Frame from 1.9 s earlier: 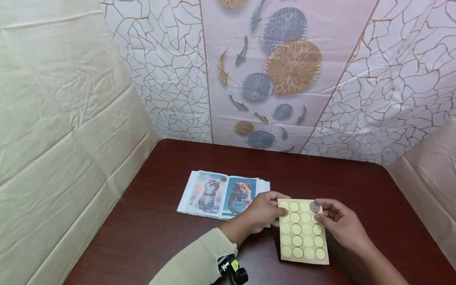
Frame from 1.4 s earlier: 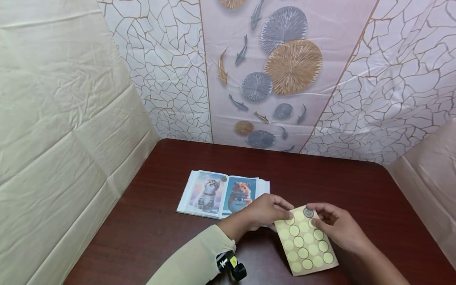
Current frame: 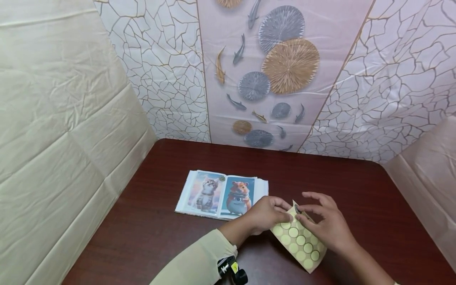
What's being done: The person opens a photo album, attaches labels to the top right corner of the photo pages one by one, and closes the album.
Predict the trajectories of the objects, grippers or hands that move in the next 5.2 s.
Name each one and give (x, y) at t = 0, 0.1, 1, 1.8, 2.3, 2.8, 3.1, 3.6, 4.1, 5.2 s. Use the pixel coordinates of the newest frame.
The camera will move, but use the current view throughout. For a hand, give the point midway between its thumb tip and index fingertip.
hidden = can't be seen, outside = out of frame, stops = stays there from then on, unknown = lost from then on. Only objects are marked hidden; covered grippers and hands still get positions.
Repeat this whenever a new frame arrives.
yellow sticker backing sheet: (300, 238) (300, 238) (301, 244) (300, 243) (302, 241) (303, 239) (302, 238) (300, 235) (301, 233) (312, 218)
small round label sticker: (297, 209) (297, 209) (299, 215) (299, 215) (302, 212) (310, 209) (312, 207) (307, 217) (305, 217) (322, 205)
left hand: (298, 215) (298, 216) (301, 219) (299, 219) (299, 218) (297, 217) (295, 215) (293, 212) (291, 208) (289, 204)
right hand: (301, 213) (301, 213) (303, 216) (304, 215) (309, 213) (317, 209) (319, 208) (312, 216) (312, 214) (329, 205)

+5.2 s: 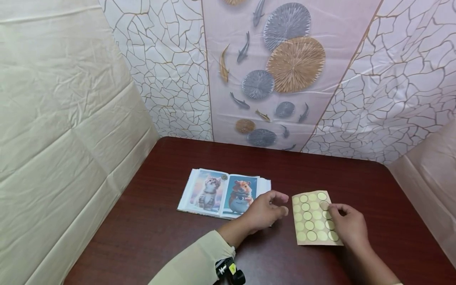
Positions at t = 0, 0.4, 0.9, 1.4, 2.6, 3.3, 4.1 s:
small round label sticker: (325, 206) (324, 208) (326, 209) (326, 205) (314, 197) (298, 188) (285, 182)
left hand: (292, 204) (290, 207) (282, 209) (269, 213) (263, 226) (263, 227) unknown
right hand: (333, 205) (334, 208) (336, 207) (336, 204) (322, 198) (306, 187) (293, 182)

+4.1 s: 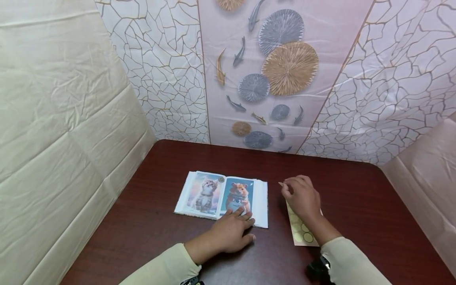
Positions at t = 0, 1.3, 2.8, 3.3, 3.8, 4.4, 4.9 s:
small round label sticker: (281, 184) (267, 179) (255, 178) (254, 178) (251, 181) stops
right hand: (289, 184) (273, 178) (261, 176) (259, 175) (257, 178) (254, 183) (253, 184)

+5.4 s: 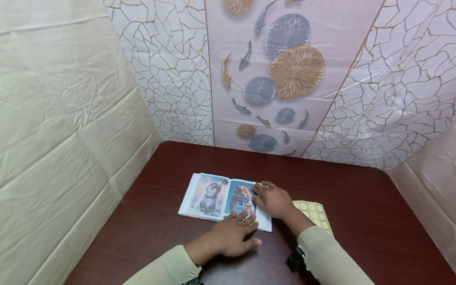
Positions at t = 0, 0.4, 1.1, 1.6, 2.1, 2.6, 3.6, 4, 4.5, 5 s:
right hand: (257, 191) (258, 194) (265, 204) (272, 220) (276, 227) (277, 231) (277, 237) stops

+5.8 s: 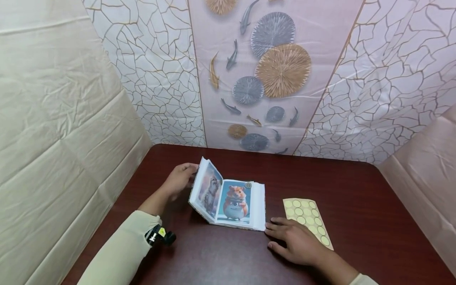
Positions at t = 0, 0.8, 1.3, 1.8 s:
white photo album: (222, 199) (237, 200) (239, 201) (243, 202)
left hand: (204, 165) (225, 187) (234, 201) (244, 206)

